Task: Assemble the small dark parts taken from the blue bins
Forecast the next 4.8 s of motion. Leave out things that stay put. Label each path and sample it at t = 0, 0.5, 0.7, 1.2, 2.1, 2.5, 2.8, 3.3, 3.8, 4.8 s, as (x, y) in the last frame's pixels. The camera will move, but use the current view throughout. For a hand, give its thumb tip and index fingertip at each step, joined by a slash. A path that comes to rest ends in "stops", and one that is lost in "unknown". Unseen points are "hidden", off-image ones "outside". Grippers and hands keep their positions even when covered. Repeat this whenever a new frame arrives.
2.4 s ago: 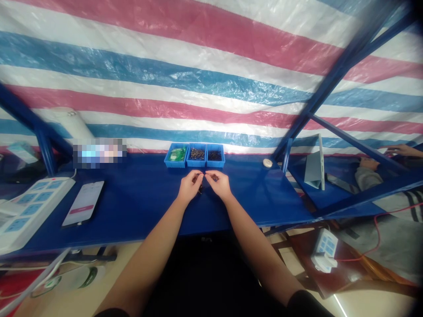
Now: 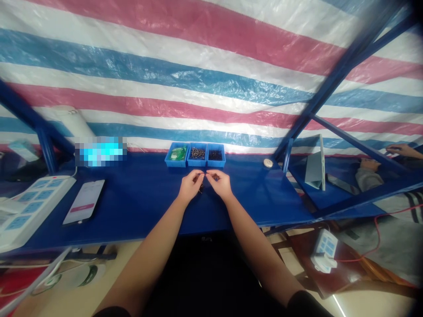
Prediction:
small dark part: hidden hidden hidden hidden (202, 176) (207, 176) (210, 174) (207, 178) (213, 177) (214, 178)
left hand: (203, 176)/(204, 175) (203, 176)/(203, 176) (203, 176)/(204, 175) (200, 174)/(202, 176) (187, 171)/(189, 173) (192, 172)/(193, 174) (197, 174)/(199, 173) (202, 176)/(204, 178) stops
right hand: (208, 175)/(207, 172) (208, 175)/(207, 172) (208, 175)/(207, 172) (212, 167)/(213, 166) (200, 176)/(197, 175) (204, 175)/(203, 177) (205, 172)/(204, 174) (209, 173)/(207, 175) (207, 175)/(207, 173) (207, 176)/(206, 173)

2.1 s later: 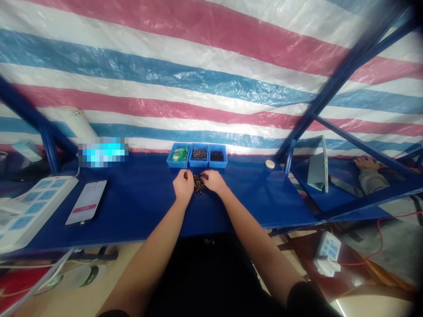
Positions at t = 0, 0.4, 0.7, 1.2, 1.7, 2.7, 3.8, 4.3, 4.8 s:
small dark part: (204, 177) (209, 177) (212, 175) (209, 179) (215, 179) stops
left hand: (190, 172)/(191, 174) (194, 173)/(195, 175) (200, 175)/(201, 174) (205, 177)/(207, 180) stops
right hand: (202, 177)/(199, 176) (207, 176)/(205, 178) (207, 173)/(206, 175) (211, 174)/(209, 176) (210, 177)/(209, 174) stops

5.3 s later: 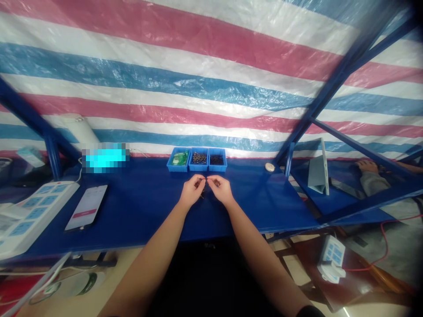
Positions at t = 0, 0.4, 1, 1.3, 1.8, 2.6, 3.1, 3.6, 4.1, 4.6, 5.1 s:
small dark part: (216, 182) (216, 183) (216, 183) (217, 183) (217, 183) (217, 169) hidden hidden hidden hidden hidden
small dark part: hidden hidden hidden hidden hidden hidden (207, 175) (212, 175) (211, 181) (217, 182) (216, 181)
right hand: (210, 181)/(208, 178) (210, 181)/(207, 178) (210, 181)/(208, 178) (210, 181)/(208, 177) (210, 181)/(208, 177) (216, 166)/(216, 165) (206, 176)/(204, 172) (209, 175)/(206, 172) (209, 178)/(209, 179) stops

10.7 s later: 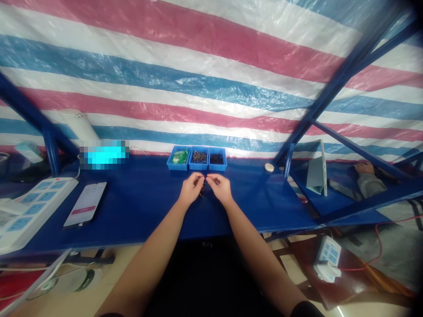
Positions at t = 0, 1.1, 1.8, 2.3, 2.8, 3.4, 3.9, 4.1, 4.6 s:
small dark part: (216, 181) (216, 181) (218, 179) (217, 164) hidden hidden hidden hidden hidden
small dark part: hidden hidden hidden hidden (205, 180) (205, 184) (205, 179) (206, 182) (214, 181)
right hand: (209, 178)/(208, 176) (209, 179)/(207, 176) (212, 176)/(211, 174) (217, 161)/(218, 159) (201, 180)/(200, 181) (203, 185)/(201, 185) (207, 178)/(204, 176) (208, 180)/(205, 178) (206, 181)/(206, 177)

